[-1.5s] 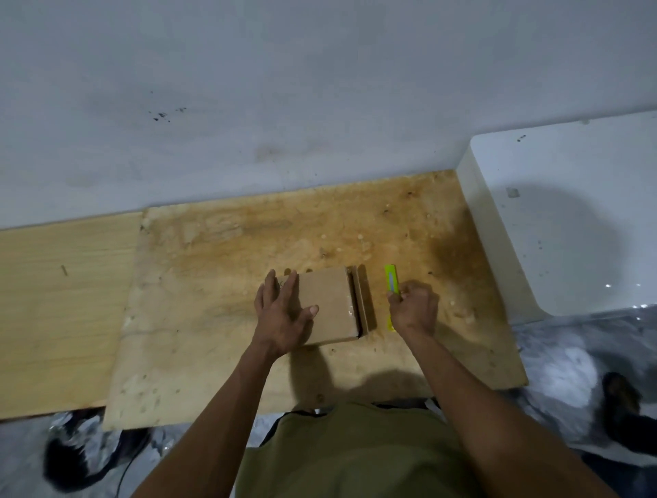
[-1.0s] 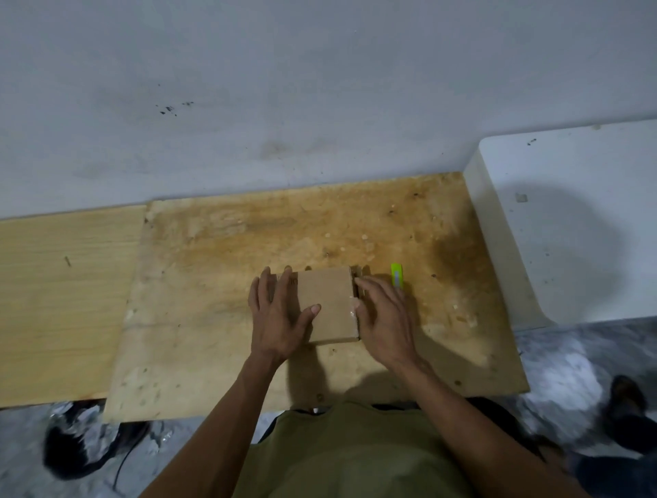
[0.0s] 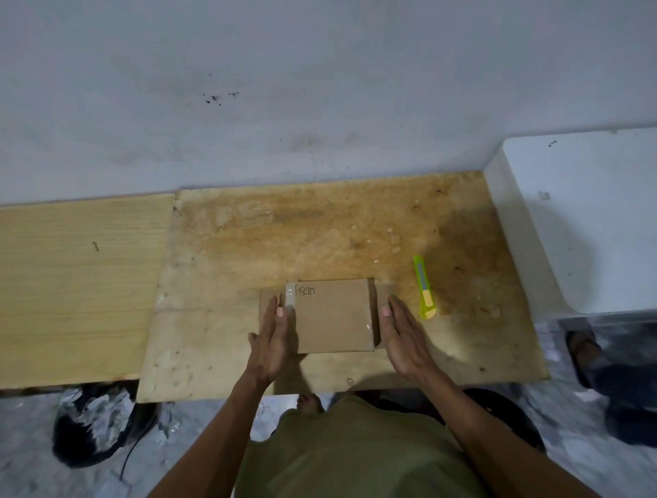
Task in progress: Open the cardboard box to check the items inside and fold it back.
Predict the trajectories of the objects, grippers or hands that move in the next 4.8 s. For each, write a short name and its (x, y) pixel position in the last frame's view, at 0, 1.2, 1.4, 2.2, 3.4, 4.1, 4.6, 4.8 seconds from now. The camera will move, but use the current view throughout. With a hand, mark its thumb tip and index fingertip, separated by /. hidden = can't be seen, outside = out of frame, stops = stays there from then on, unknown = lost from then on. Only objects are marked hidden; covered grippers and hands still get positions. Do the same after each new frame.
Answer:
brown cardboard box: (328, 315) (323, 274) (323, 275) (323, 275) (323, 290) (324, 285) (322, 277) (321, 279)
left hand: (282, 308)/(276, 295) (317, 278)/(281, 233) (319, 276)/(292, 230) (313, 267)/(292, 234) (317, 342)/(298, 303) (272, 215)/(266, 221) (254, 204)/(258, 224) (245, 205)/(270, 219)
right hand: (386, 308)/(392, 294) (341, 268)/(359, 222) (337, 266)/(352, 224) (338, 269)/(353, 235) (344, 327)/(359, 297) (367, 206)/(367, 214) (382, 191)/(366, 207) (385, 201)/(361, 211)

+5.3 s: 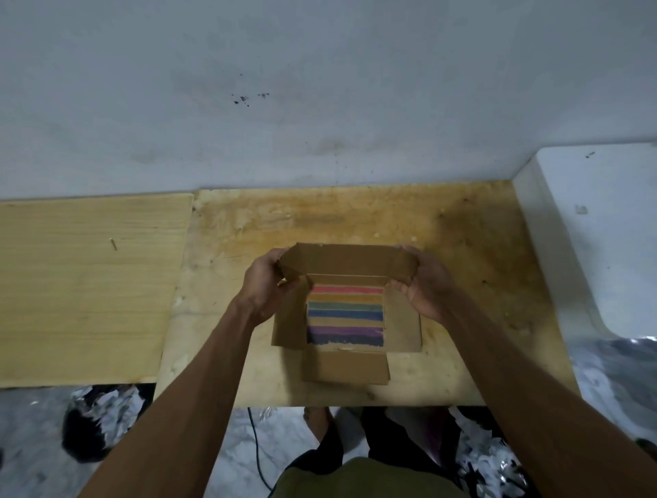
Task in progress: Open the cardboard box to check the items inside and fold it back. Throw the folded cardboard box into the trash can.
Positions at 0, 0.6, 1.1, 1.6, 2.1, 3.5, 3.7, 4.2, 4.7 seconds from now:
brown cardboard box: (346, 308) (346, 331) (344, 336) (343, 335) (344, 336) (346, 341) (367, 359) (515, 481) outside
left hand: (284, 260)/(299, 255) (315, 324)/(318, 310) (325, 347)/(317, 313) (329, 351)/(278, 304) (332, 354)/(313, 304) (328, 335)/(315, 308) (350, 347)/(332, 319) (507, 460)/(489, 411) outside
right hand: (401, 249)/(384, 250) (384, 331)/(379, 300) (368, 351)/(370, 322) (365, 352)/(405, 307) (351, 348)/(368, 306) (357, 338)/(393, 316) (386, 363)/(410, 341) outside/(569, 492) outside

